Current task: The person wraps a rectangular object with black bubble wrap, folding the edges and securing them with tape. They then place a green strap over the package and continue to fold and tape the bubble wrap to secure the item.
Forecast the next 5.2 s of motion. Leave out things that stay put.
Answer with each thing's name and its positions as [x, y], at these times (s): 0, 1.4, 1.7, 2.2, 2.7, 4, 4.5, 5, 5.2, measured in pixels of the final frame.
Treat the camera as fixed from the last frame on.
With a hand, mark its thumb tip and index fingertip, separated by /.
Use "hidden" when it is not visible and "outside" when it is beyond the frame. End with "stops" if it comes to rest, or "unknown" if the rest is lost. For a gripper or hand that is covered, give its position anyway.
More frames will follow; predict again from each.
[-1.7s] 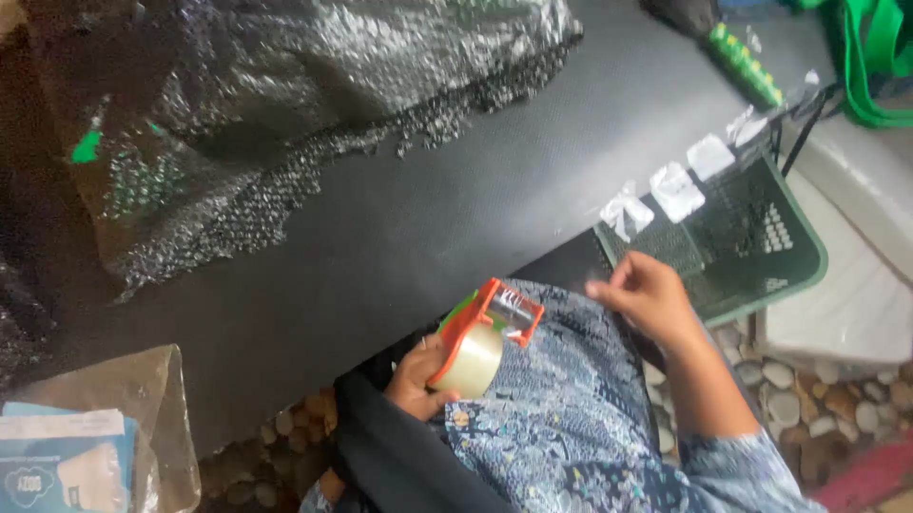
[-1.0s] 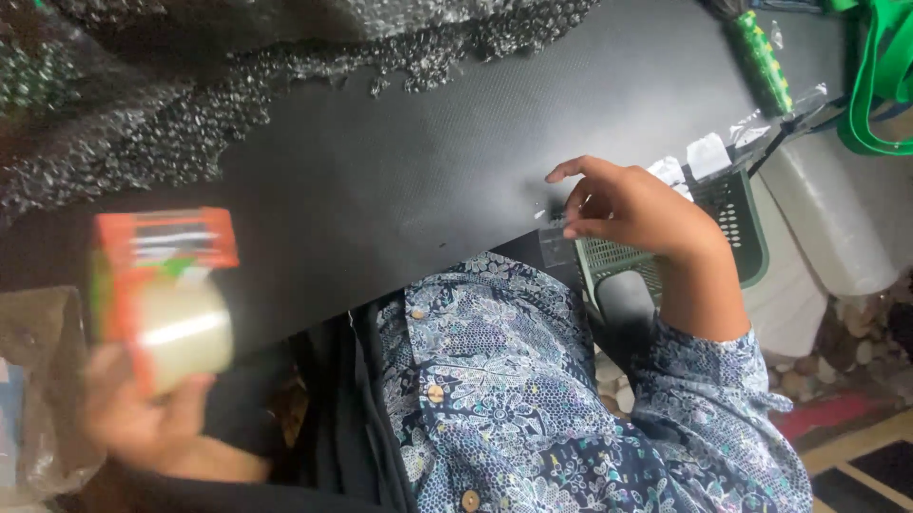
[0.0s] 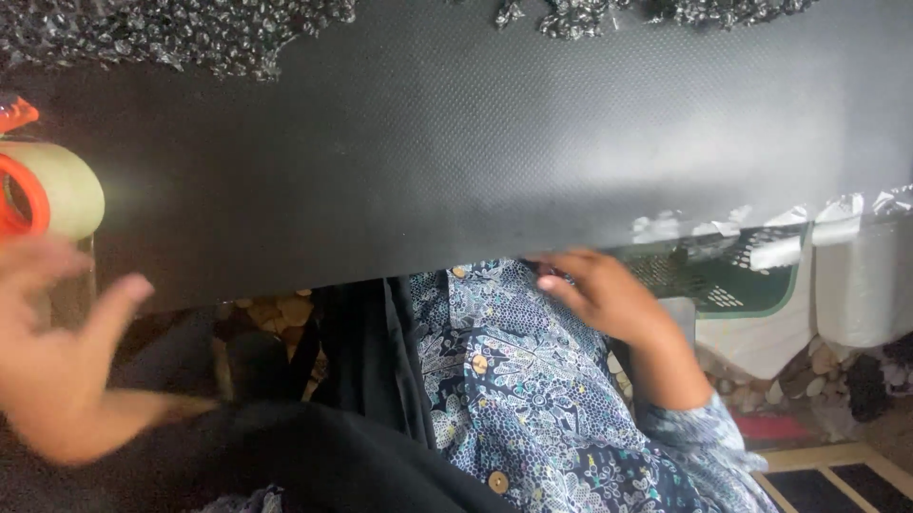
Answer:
black bubble-wrapped package: [185, 26] [185, 26] [185, 26] outside outside outside outside outside outside
left hand: [135, 277]/[86, 266] outside outside outside [100, 139]/[67, 102] [396, 61]/[407, 52] [403, 62]/[406, 43] [432, 153]/[442, 126] [410, 103]/[427, 50]
right hand: [542, 285]/[531, 263] [522, 253]/[521, 229] [647, 274]/[626, 245] outside [743, 66]/[781, 46] [458, 62]/[452, 60] [453, 93]/[448, 52] [450, 96]/[441, 35] [451, 96]/[441, 29]

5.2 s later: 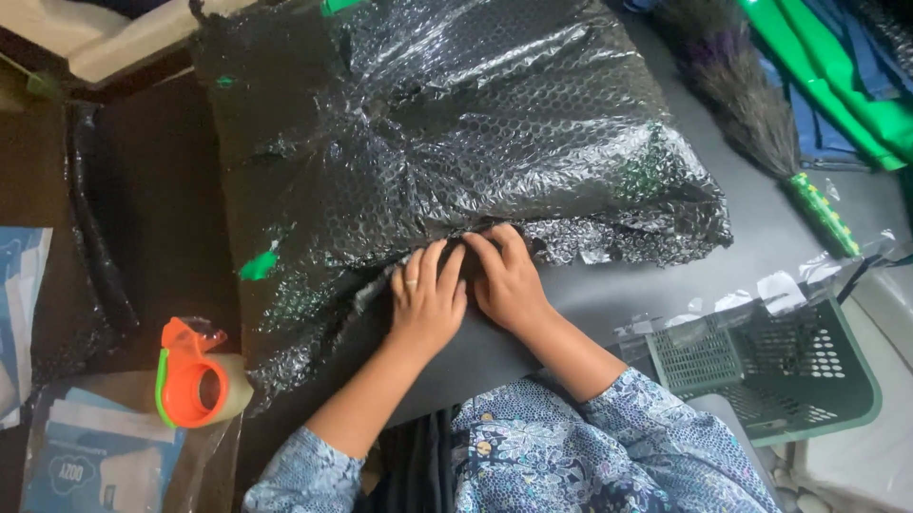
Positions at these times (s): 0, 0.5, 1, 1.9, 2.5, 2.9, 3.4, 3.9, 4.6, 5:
black bubble-wrapped package: [449, 150] [453, 146] [435, 149] [438, 135] [415, 149] [414, 151] [406, 149] [425, 140] [414, 142] [442, 143]
piece of clear tape: [879, 249] [879, 249] [878, 265] [820, 235] [465, 237] [465, 235] [457, 221] [473, 223] [452, 246] [452, 246]
left hand: [456, 282]/[463, 251] [439, 254]/[468, 235] [434, 251]/[464, 235] [433, 254]/[462, 239] [434, 255]/[454, 243] [428, 256]/[444, 238] [439, 258]/[443, 238] [441, 259]/[444, 234] [322, 311]/[319, 298] [277, 292]/[222, 275]
right hand: [484, 271]/[470, 236] [504, 272]/[504, 227] [881, 280]/outside [750, 246]/[757, 221] [467, 237]/[480, 248] [464, 228]/[477, 214] [457, 232]/[458, 189] [482, 221]/[481, 192] [562, 244]/[575, 241] [479, 313]/[477, 299]

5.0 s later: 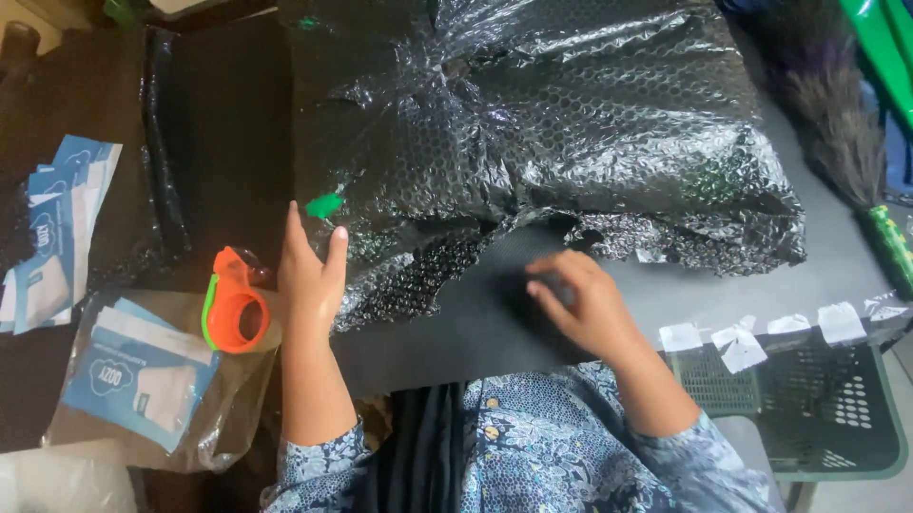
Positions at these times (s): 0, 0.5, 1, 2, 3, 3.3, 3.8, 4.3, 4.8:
piece of clear tape: [516, 214] [516, 214] [517, 206] [537, 224] [533, 250] [547, 247] [537, 247] [540, 241] [528, 206]
left hand: [341, 232]/[290, 207] [507, 275]/[510, 262] [509, 236]/[514, 229] [497, 224]/[515, 204] [506, 230]/[523, 222] [513, 233]/[518, 234] [517, 235]/[518, 237] [518, 233]/[519, 233] [515, 237]/[525, 221]
right hand: [534, 285]/[535, 271] [540, 243]/[538, 242] [530, 221]/[519, 215] [541, 233]/[536, 232] [539, 255]/[539, 250] [554, 249]/[557, 237] [546, 249]/[546, 255] [544, 250]/[548, 254] [540, 190]/[540, 195]

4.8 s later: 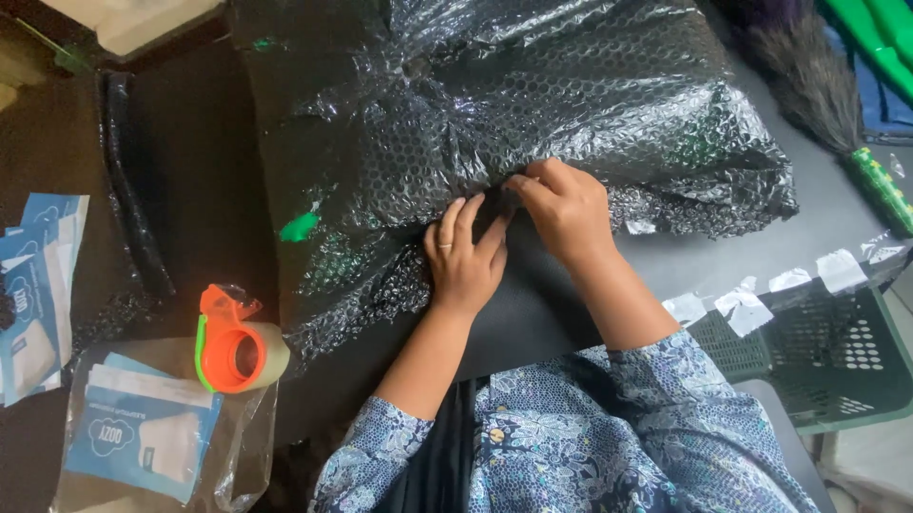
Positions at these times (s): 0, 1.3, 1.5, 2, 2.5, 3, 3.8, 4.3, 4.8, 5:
black bubble-wrapped package: [499, 107] [501, 113] [532, 93] [540, 97] [538, 100] [544, 104] [545, 106] [549, 104] [543, 106] [538, 117]
left hand: [500, 230]/[507, 213] [320, 260]/[291, 258] [360, 282]/[349, 269] [368, 342]/[364, 347] [422, 310]/[425, 295] [415, 273]/[434, 255] [408, 276]/[412, 269] [411, 274]/[404, 260] [393, 272]/[388, 259] [391, 276]/[386, 264]
right hand: [518, 179]/[518, 184] [477, 262]/[478, 268] [459, 277]/[452, 278] [460, 274]/[442, 266] [456, 267]/[437, 254] [463, 287]/[448, 271] [440, 255]/[439, 244] [438, 251]/[436, 240] [606, 241]/[607, 233] [891, 258]/[897, 246]

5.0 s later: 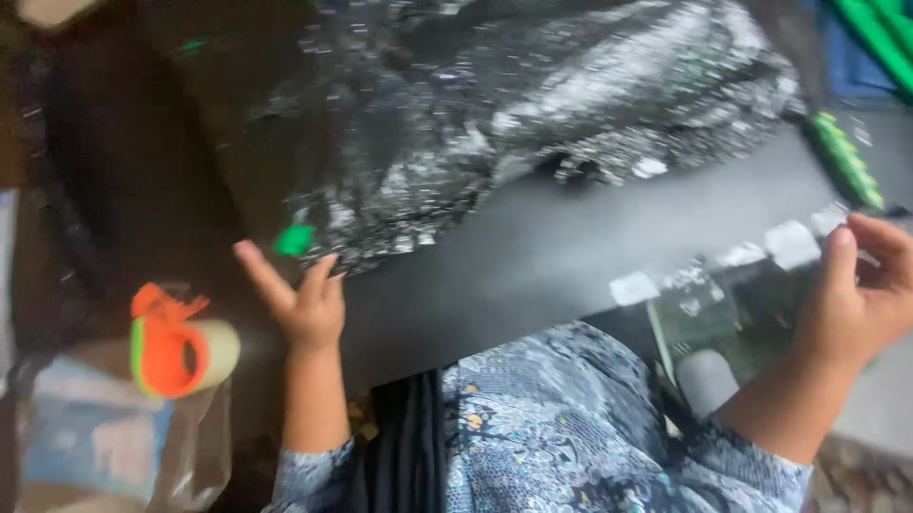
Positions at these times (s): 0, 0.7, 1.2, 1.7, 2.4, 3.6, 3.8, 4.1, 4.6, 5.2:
black bubble-wrapped package: [485, 93] [454, 100] [458, 78] [438, 90] [438, 82] [452, 75] [460, 72] [460, 69] [456, 75] [413, 84]
piece of clear tape: [830, 221] [837, 226] [494, 300] [343, 265] [348, 256] [356, 244] [357, 239] [349, 236] hidden hidden
left hand: [337, 271]/[331, 258] [316, 263]/[327, 257] [333, 258]/[332, 252] [331, 270]/[323, 261] [349, 264]/[323, 264] [359, 268]/[347, 249] [364, 267]/[340, 248] [363, 262]/[328, 245] [350, 262]/[322, 250] [284, 264]/[214, 255]
right hand: [839, 239]/[846, 226] [857, 238]/[853, 245] [475, 306]/[498, 291] [330, 260]/[348, 258] [346, 254]/[343, 249] [361, 248]/[344, 247] [362, 240]/[348, 238] [356, 247]/[343, 237] [515, 211]/[508, 195] [640, 191]/[670, 154]

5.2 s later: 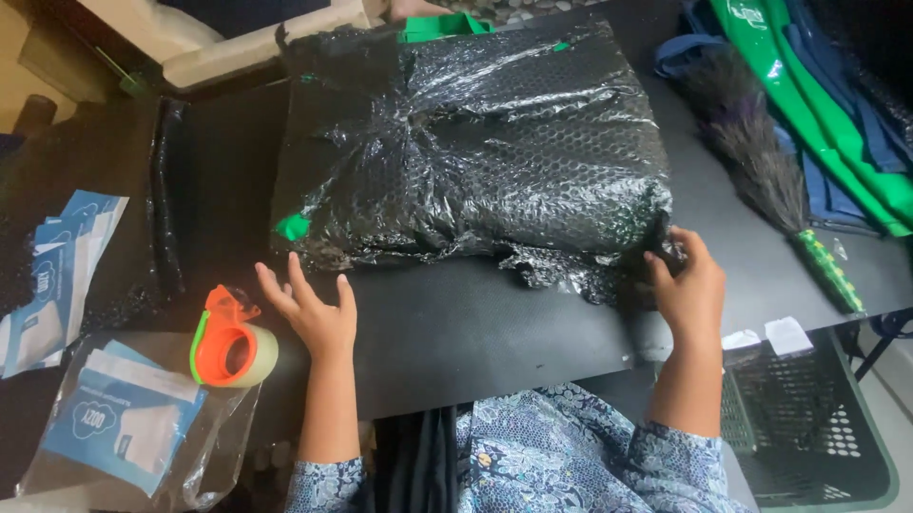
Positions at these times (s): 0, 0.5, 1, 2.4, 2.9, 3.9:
black bubble-wrapped package: [471, 154] [451, 173] [456, 154] [448, 150] stops
left hand: [339, 275]/[291, 253] [485, 342]/[507, 325] [519, 303]/[522, 302] [544, 262]/[537, 264] [506, 278]/[508, 266] [526, 243]/[506, 235]
right hand: [646, 259]/[672, 233] [624, 331]/[626, 313] [592, 334]/[557, 303] [571, 264]/[578, 271] stops

